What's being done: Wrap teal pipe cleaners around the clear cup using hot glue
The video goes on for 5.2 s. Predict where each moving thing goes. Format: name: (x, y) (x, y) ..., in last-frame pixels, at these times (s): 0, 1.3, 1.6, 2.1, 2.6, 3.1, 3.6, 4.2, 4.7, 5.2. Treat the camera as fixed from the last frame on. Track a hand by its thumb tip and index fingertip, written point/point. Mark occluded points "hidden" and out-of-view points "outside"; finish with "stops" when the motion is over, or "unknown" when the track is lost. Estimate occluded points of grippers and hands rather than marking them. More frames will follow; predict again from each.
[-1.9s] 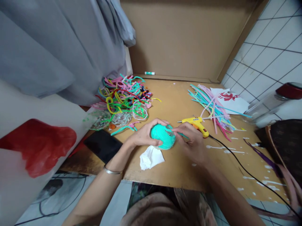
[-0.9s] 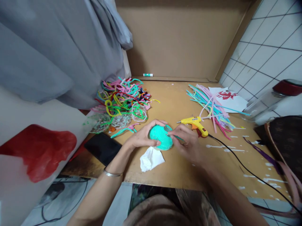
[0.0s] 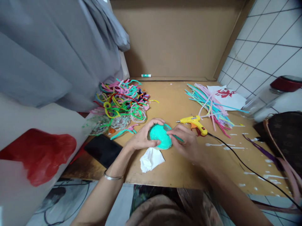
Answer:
yellow hot glue gun: (193, 122) (193, 122) (193, 122) (193, 122) (193, 122) (193, 121) (198, 112) (187, 118) (186, 120) (186, 121)
left hand: (161, 144)/(163, 126) (161, 141)/(165, 131) (165, 158)/(165, 130) (163, 147)/(162, 128) (162, 148)/(160, 128) (160, 144)/(158, 125) (158, 144)/(158, 125) (158, 146)/(160, 126) stops
right hand: (172, 136)/(166, 136) (171, 135)/(166, 134) (171, 135)/(166, 134) (165, 145)/(163, 132) (176, 131)/(171, 131) (192, 121)/(200, 121) (196, 119)/(200, 117) (189, 125)/(191, 124) stops

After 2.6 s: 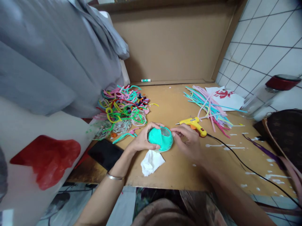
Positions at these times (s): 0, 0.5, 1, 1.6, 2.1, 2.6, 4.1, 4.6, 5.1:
yellow hot glue gun: (193, 123) (192, 122) (196, 114) (185, 120) (185, 122) stops
right hand: (174, 133)/(170, 133) (191, 123)/(199, 123) (194, 120)/(199, 119) (187, 126)/(189, 126) (188, 128)/(189, 127) (188, 128)/(189, 128) (189, 128)/(191, 130) stops

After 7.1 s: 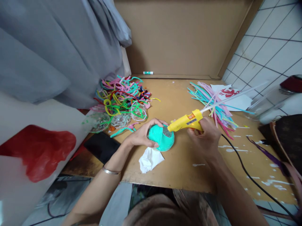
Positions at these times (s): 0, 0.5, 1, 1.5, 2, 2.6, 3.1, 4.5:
yellow hot glue gun: (188, 121) (188, 121) (190, 120) (189, 119) (193, 118) (195, 122) stops
right hand: (193, 127)/(197, 131) (193, 127)/(197, 131) (194, 126)/(197, 131) (192, 126)/(197, 129) (191, 123)/(197, 123) (168, 147)/(168, 134) (171, 141)/(164, 137) (173, 137)/(165, 138)

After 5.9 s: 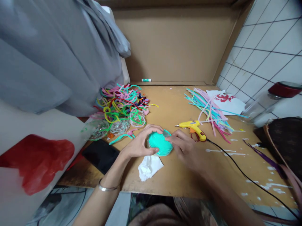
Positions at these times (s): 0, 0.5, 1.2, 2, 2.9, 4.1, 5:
clear cup wrapped in teal pipe cleaners: (160, 143) (161, 142) (162, 143) (159, 141) (156, 138) (156, 138) (161, 139)
yellow hot glue gun: (192, 127) (192, 127) (192, 127) (192, 127) (192, 127) (191, 119) (193, 129)
left hand: (159, 150)/(162, 134) (158, 147)/(164, 133) (161, 145)/(165, 136) (163, 152)/(161, 134) (156, 149)/(155, 132) (157, 148)/(154, 130) (162, 148)/(164, 131)
right hand: (172, 142)/(163, 142) (171, 141)/(164, 140) (172, 140)/(164, 141) (169, 140)/(165, 141) (183, 130)/(180, 132) (189, 126)/(194, 125) (176, 134)/(176, 127)

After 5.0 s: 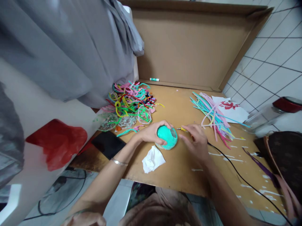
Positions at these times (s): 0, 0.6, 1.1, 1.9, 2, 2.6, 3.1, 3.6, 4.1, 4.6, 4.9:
yellow hot glue gun: (185, 129) (185, 129) (185, 129) (194, 122) (191, 122) (188, 122) stops
right hand: (181, 134)/(181, 128) (169, 128)/(167, 130) (168, 130)/(167, 128) (193, 127)/(198, 125) (191, 126)/(196, 123) (188, 126)/(191, 123) stops

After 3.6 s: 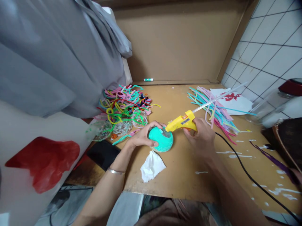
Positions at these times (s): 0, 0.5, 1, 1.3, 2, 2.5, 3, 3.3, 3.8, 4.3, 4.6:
yellow hot glue gun: (183, 122) (184, 122) (184, 121) (184, 121) (183, 122) (191, 117) (197, 126) (197, 130) stops
right hand: (186, 126)/(188, 123) (187, 126)/(188, 123) (187, 126)/(189, 123) (187, 126)/(189, 123) (186, 126)/(188, 123) (189, 123)/(194, 121) (195, 127)/(202, 126) (170, 133)/(167, 132) (167, 132)/(164, 135) (168, 134)/(163, 137) (168, 135)/(163, 137)

